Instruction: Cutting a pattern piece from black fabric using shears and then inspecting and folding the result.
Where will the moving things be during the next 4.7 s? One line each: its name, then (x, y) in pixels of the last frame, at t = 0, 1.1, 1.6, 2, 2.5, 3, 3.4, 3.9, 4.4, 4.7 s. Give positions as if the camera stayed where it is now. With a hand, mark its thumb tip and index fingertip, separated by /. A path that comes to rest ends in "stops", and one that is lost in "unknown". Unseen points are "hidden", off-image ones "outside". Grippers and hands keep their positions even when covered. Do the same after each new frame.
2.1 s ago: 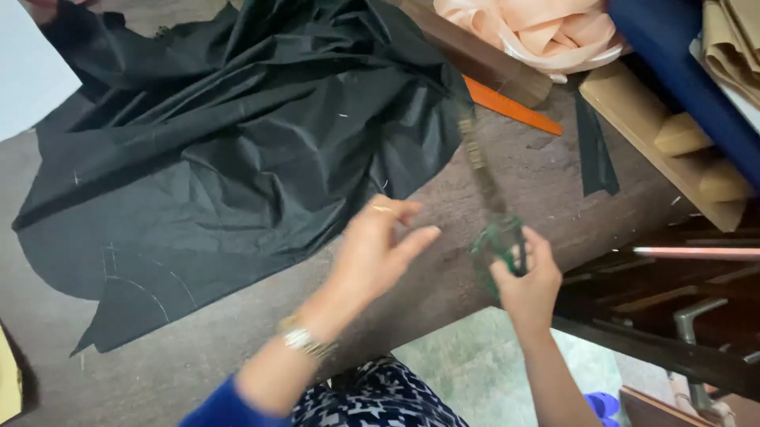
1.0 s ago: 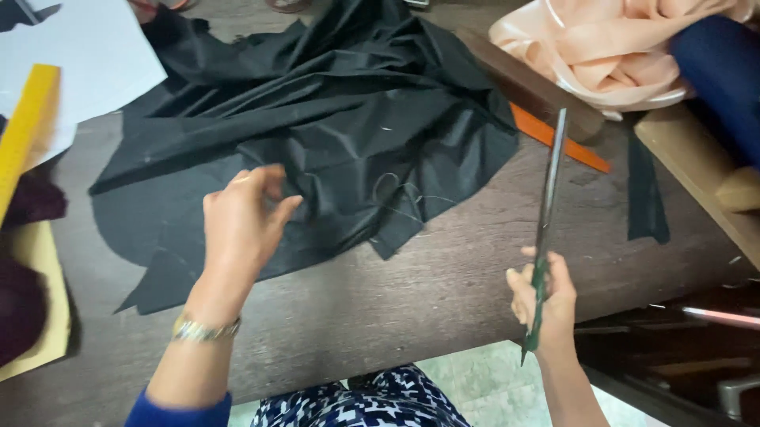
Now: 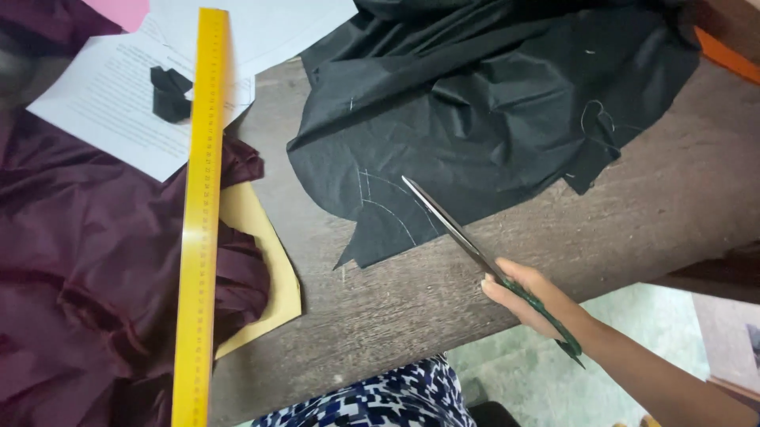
green-handled shears: (493, 270) (494, 317) (497, 347) (485, 354) (476, 352) (468, 349) (464, 344) (461, 342) (466, 347) (465, 350)
left hand: (482, 65)/(466, 87) (355, 275)/(314, 318) (364, 250)/(371, 238) (375, 244)/(382, 230) stops
right hand: (479, 284)/(479, 288) (487, 333)/(496, 346) (507, 346)/(497, 372) (491, 364)/(477, 388) (481, 348)/(482, 381) (476, 345)/(459, 348) (465, 347)/(445, 332) (453, 349)/(436, 352) (460, 354)/(453, 334) (469, 358)/(455, 348)

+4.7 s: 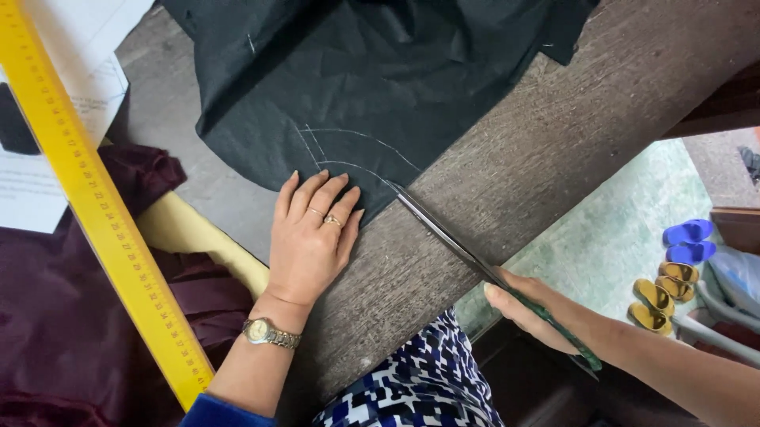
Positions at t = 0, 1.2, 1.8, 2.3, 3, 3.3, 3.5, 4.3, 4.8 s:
green-handled shears: (490, 275) (495, 279) (497, 279) (499, 280) (489, 265) (490, 264) (491, 263) (493, 248) (497, 245)
right hand: (498, 283)/(480, 276) (487, 291)/(469, 264) (484, 288)/(477, 304) (488, 288)/(456, 277) (477, 275)/(449, 268) (477, 273)/(455, 276) (480, 274)/(467, 286) (482, 259)/(459, 245) (486, 255)/(502, 277)

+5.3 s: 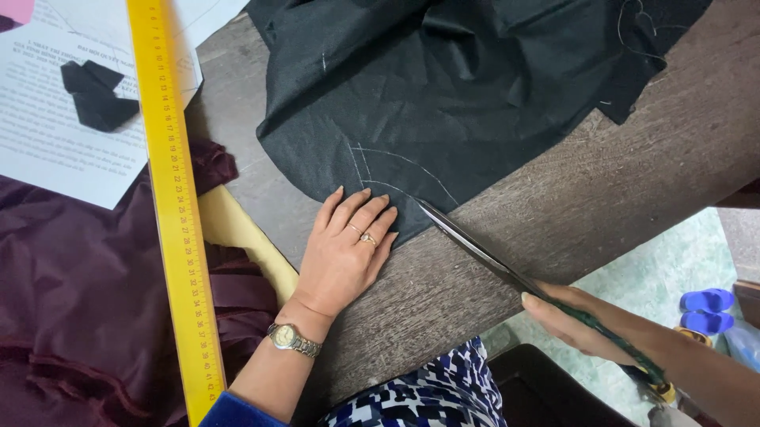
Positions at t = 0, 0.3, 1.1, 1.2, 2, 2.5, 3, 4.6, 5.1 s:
green-handled shears: (531, 288) (525, 273) (527, 269) (528, 269) (533, 263) (540, 257) (528, 242) (533, 234) (530, 225)
left hand: (395, 231)/(396, 210) (395, 231)/(396, 209) (396, 231)/(395, 210) (396, 231)/(395, 210) (395, 231)/(394, 211) (394, 231)/(394, 208) (393, 230)/(393, 208) (377, 232)/(375, 206) (377, 229)/(373, 204)
right hand: (520, 300)/(547, 326) (516, 285)/(484, 286) (517, 280)/(490, 269) (517, 280)/(489, 269) (521, 274)/(528, 249) (535, 277)/(514, 249) (511, 256)/(487, 256) (537, 259)/(531, 236) (521, 247)/(521, 236)

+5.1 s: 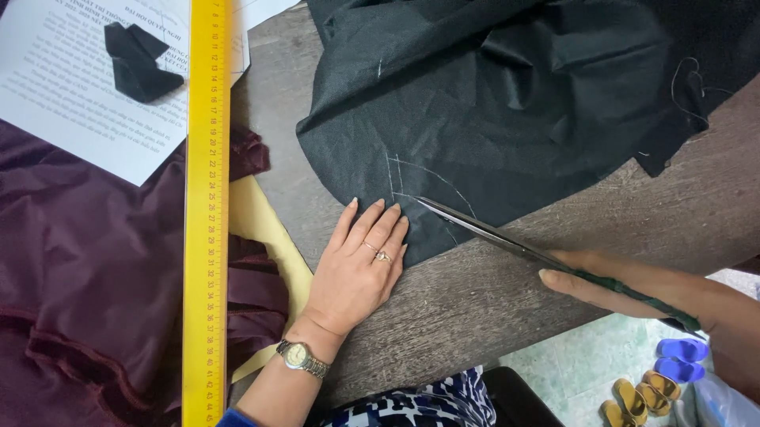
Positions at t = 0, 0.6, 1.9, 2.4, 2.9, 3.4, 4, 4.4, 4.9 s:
green-handled shears: (553, 262) (559, 250) (548, 227) (546, 227) (601, 311) (583, 346) (556, 338) stops
left hand: (407, 246)/(407, 220) (405, 245)/(407, 220) (403, 245)/(405, 220) (404, 245)/(405, 220) (407, 250)/(410, 223) (453, 256)/(466, 231) (452, 260)/(462, 238) stops
right hand: (544, 283)/(540, 271) (548, 271)/(562, 289) (538, 245)/(534, 257) (540, 246)/(568, 258) (706, 373)/(606, 317) (587, 355)/(580, 385) (546, 345)/(547, 365) (548, 345)/(525, 333) (545, 347)/(535, 357)

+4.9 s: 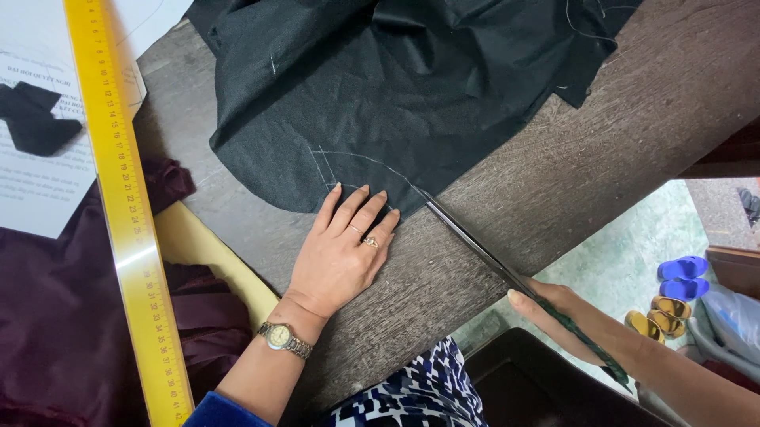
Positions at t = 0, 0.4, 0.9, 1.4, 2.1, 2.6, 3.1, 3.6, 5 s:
green-handled shears: (519, 285) (525, 286) (511, 273) (510, 270) (511, 251) (520, 248) (507, 232) (510, 226) (506, 195)
left hand: (393, 236)/(398, 212) (392, 236)/(398, 211) (393, 235)/(397, 211) (393, 235)/(397, 211) (392, 235)/(395, 211) (390, 236)/(395, 212) (390, 236)/(395, 212) (389, 238)/(394, 211) (356, 220)/(351, 188)
right hand: (514, 296)/(509, 308) (515, 299)/(528, 322) (507, 284)/(493, 286) (500, 283)/(510, 303) (499, 262)/(489, 268) (507, 259)/(504, 270) (494, 242)/(485, 235) (496, 237)/(482, 248) (492, 211)/(517, 229)

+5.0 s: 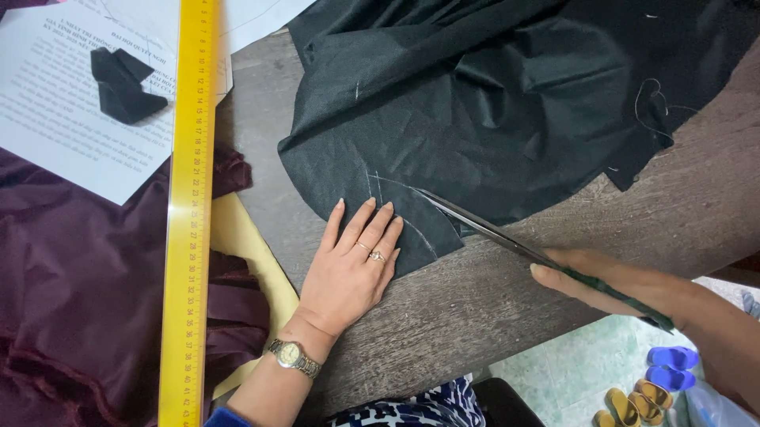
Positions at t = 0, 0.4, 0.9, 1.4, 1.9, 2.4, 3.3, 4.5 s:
green-handled shears: (544, 260) (535, 247) (531, 234) (526, 224) (516, 215) (511, 210) (548, 282) (446, 345)
left hand: (399, 251)/(402, 219) (398, 250)/(401, 219) (398, 249)/(400, 219) (396, 250)/(399, 219) (396, 250)/(397, 218) (395, 248)/(397, 218) (411, 270)/(411, 256) (338, 257)/(331, 256)
right hand: (528, 272)/(547, 295) (522, 262)/(557, 272) (518, 250)/(548, 266) (512, 246)/(553, 247) (507, 236)/(547, 238) (508, 221)/(546, 222) (534, 294)/(547, 276) (456, 343)/(424, 374)

